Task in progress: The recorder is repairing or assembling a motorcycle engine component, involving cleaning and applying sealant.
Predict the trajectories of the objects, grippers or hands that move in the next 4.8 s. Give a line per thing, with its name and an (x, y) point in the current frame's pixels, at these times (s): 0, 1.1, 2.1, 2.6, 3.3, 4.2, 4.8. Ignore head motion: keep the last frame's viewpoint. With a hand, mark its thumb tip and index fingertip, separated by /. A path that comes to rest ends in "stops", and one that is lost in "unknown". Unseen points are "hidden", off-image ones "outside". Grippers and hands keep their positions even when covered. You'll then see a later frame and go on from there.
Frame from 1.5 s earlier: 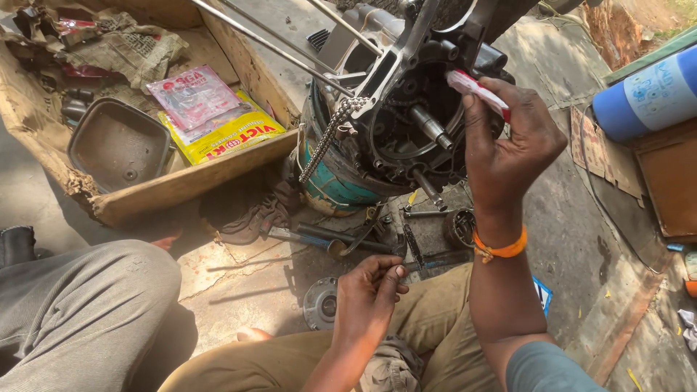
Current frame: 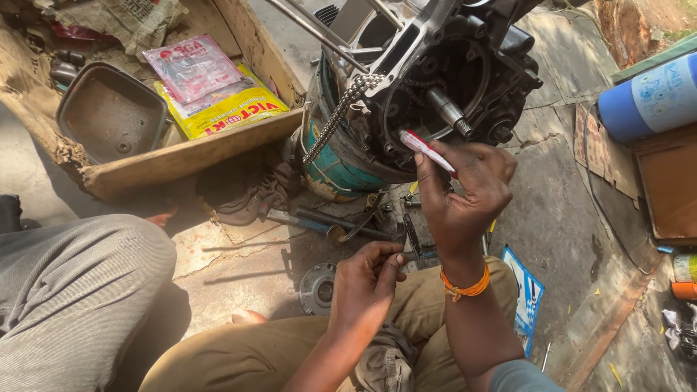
small white and red sealant tube: (427, 151) (459, 153) (347, 239) (308, 240) (333, 249) (329, 269) (331, 260)
small white tube cap: hidden hidden hidden hidden (355, 228) (338, 263) (341, 254)
left hand: (399, 256)/(402, 249) (392, 249)/(394, 241) (332, 228)/(334, 225) (346, 237)/(348, 236) (373, 266)/(373, 263) (372, 276)/(371, 272) (371, 271)/(369, 267)
right hand: (417, 156)/(431, 144) (439, 161)/(443, 148) (372, 245)/(371, 242) (348, 264)/(346, 258) (391, 241)/(386, 229) (374, 247)/(381, 264) (380, 245)/(375, 255)

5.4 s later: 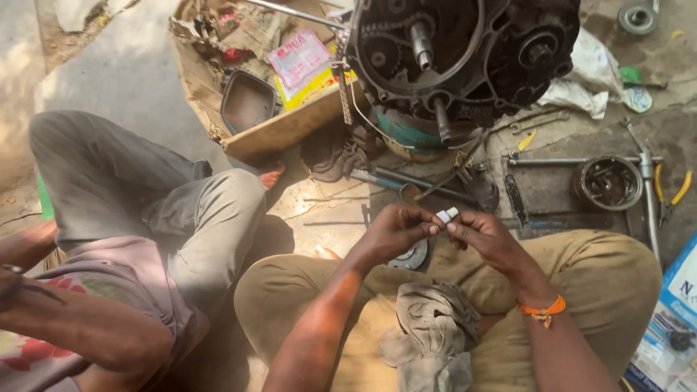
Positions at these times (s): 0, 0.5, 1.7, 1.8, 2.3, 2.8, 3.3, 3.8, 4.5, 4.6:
small white and red sealant tube: (442, 218) (451, 213) (517, 215) stops
small white tube cap: (452, 212) (455, 207) (526, 199) stops
left hand: (437, 230)/(440, 228) (437, 238)/(440, 229) (419, 206)/(429, 213) (417, 201)/(430, 204) (422, 199)/(429, 198) (425, 205)/(431, 203) (428, 207)/(433, 209) stops
right hand: (453, 227)/(449, 235) (457, 216)/(452, 224) (431, 214)/(428, 203) (437, 200)/(437, 193) outside outside (508, 24)/outside (492, 19)/outside (495, 14)/outside (486, 22)/outside

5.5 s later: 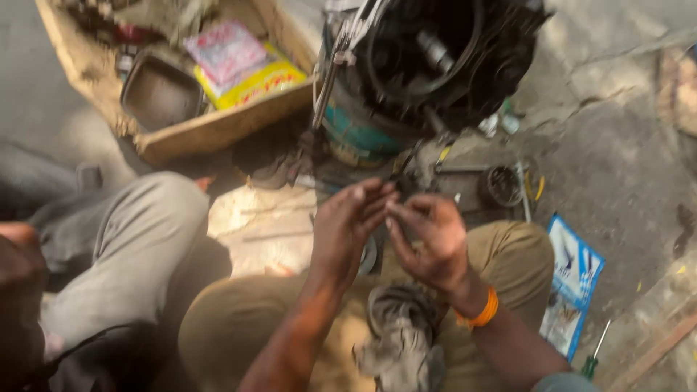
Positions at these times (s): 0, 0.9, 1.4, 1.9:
left hand: (357, 193)/(374, 183) (330, 183)/(357, 177) (348, 193)/(362, 187) (354, 186)/(366, 177)
right hand: (396, 221)/(396, 205) (399, 97)/(396, 92) (375, 79)/(379, 80) (365, 69)/(372, 73)

